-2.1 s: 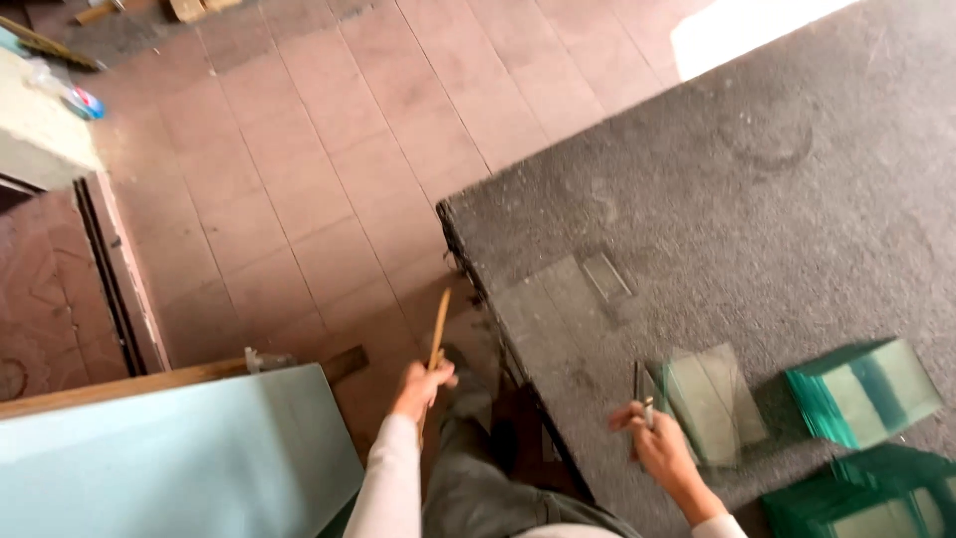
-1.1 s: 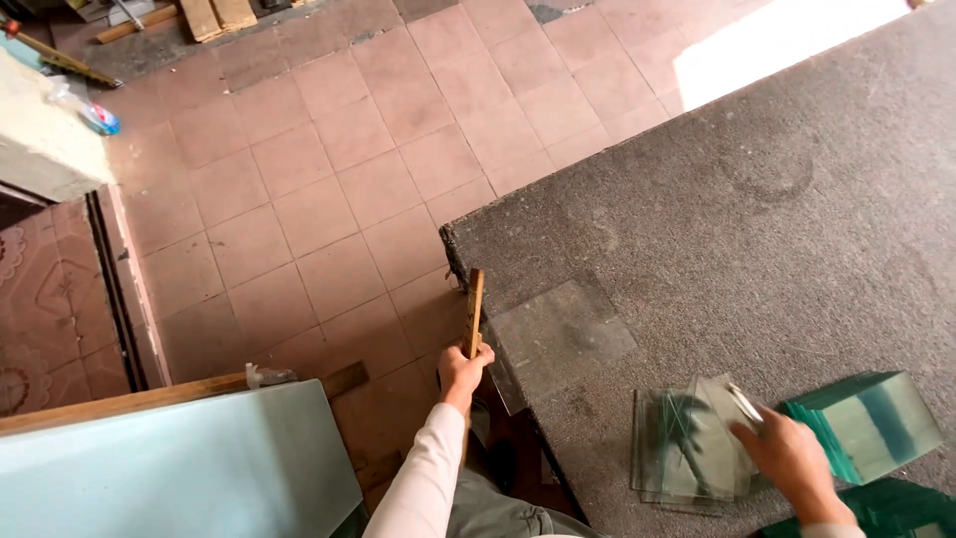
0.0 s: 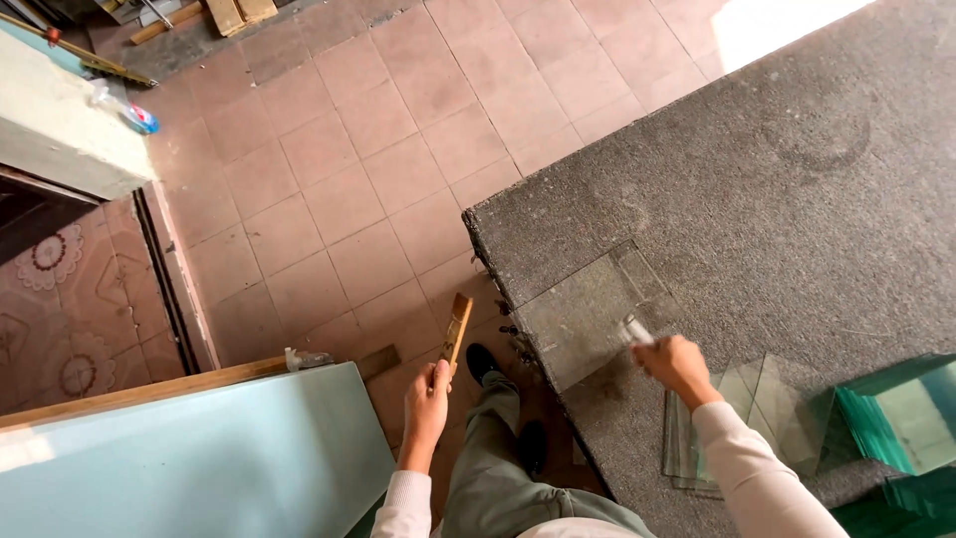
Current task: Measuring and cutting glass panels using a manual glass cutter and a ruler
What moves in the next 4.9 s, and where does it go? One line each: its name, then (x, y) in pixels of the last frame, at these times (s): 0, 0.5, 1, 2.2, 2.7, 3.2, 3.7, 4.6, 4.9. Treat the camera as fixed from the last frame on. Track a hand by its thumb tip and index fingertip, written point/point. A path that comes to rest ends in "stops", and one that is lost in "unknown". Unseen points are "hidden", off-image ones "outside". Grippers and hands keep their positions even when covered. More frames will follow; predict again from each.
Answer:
wooden ruler: (444, 374) (454, 348) (466, 332) (480, 362) (508, 421) (472, 366) (509, 408) (468, 347) (471, 342)
pen-style glass cutter: (639, 333) (655, 296) (589, 255) (591, 328) (657, 321) (631, 373) (637, 399) (580, 329) (583, 323)
clear glass sheet: (580, 318) (573, 321) (549, 315) (549, 315) (568, 325) (556, 339) (567, 328) (558, 340) (555, 340)
small clear glass pane: hidden hidden hidden hidden hidden (499, 363) (589, 422) hidden hidden
left hand: (443, 362)/(449, 385) (483, 329)/(475, 343) (494, 314)/(483, 328) (518, 334)/(501, 352) (550, 417)/(526, 410) (491, 366)/(490, 367) (539, 414)/(530, 414) (499, 328)/(488, 340) (500, 323)/(492, 334)
right hand: (635, 353)/(642, 372) (633, 330)/(666, 309) (573, 240)/(565, 247) (573, 320)/(578, 325) (662, 335)/(651, 315) (622, 370)/(609, 342) (617, 418)/(608, 419) (576, 353)/(595, 324) (578, 349)/(595, 323)

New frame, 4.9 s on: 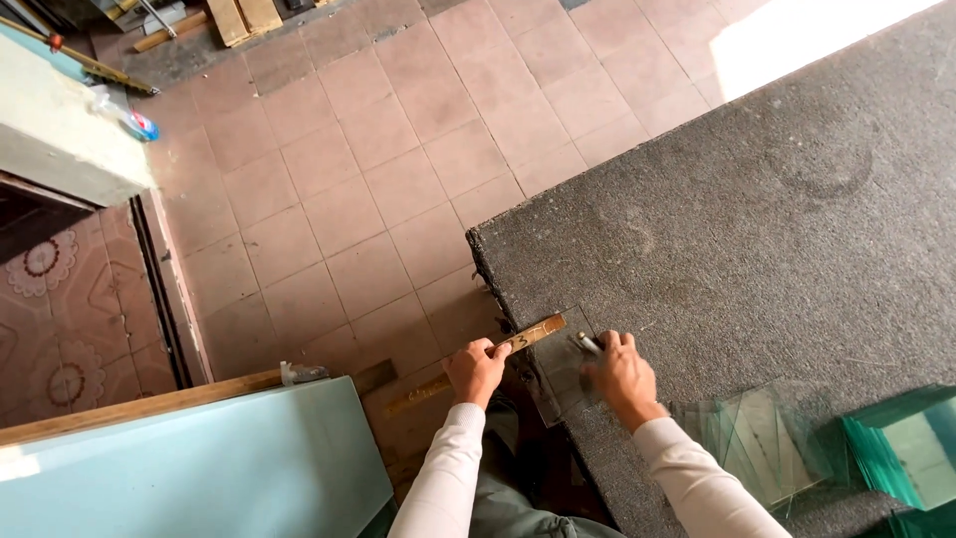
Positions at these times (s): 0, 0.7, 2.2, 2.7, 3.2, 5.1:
wooden ruler: (476, 363) (475, 361) hidden hidden (392, 443) hidden
pen-style glass cutter: (590, 345) (600, 327) hidden hidden (548, 461) outside
clear glass sheet: (562, 363) (552, 360) hidden hidden (432, 495) hidden
right hand: (584, 372)/(602, 346) (577, 312)/(574, 320) unknown

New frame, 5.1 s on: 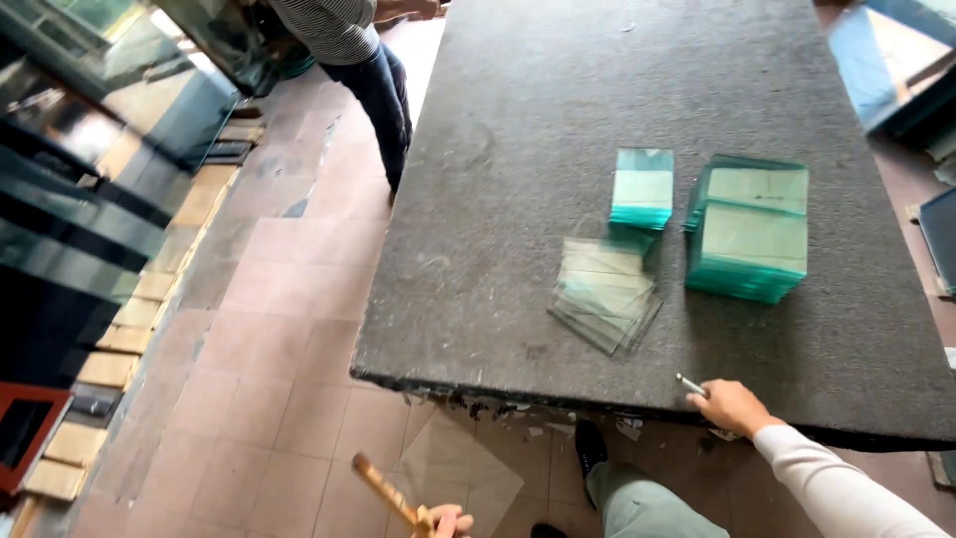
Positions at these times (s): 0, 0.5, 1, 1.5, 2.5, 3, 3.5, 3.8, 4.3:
wooden ruler: hidden (533, 356) (461, 296) stops
pen-style glass cutter: (696, 389) (695, 357) stops
clear glass sheet: hidden (575, 315) (596, 249) hidden hidden hidden hidden hidden hidden
bunch of small cut glass panes: (603, 291) (603, 291) (603, 291) (594, 295) (581, 311) (564, 293) (568, 289) (585, 295) (584, 295)
right hand: (687, 399)/(700, 400) (589, 294)/(580, 289) (609, 236)/(611, 227) (604, 281)/(609, 245) (581, 312)/(582, 289) (573, 307)/(564, 277) (573, 306)/(564, 273) (605, 263)/(609, 239) (615, 283)/(631, 256)

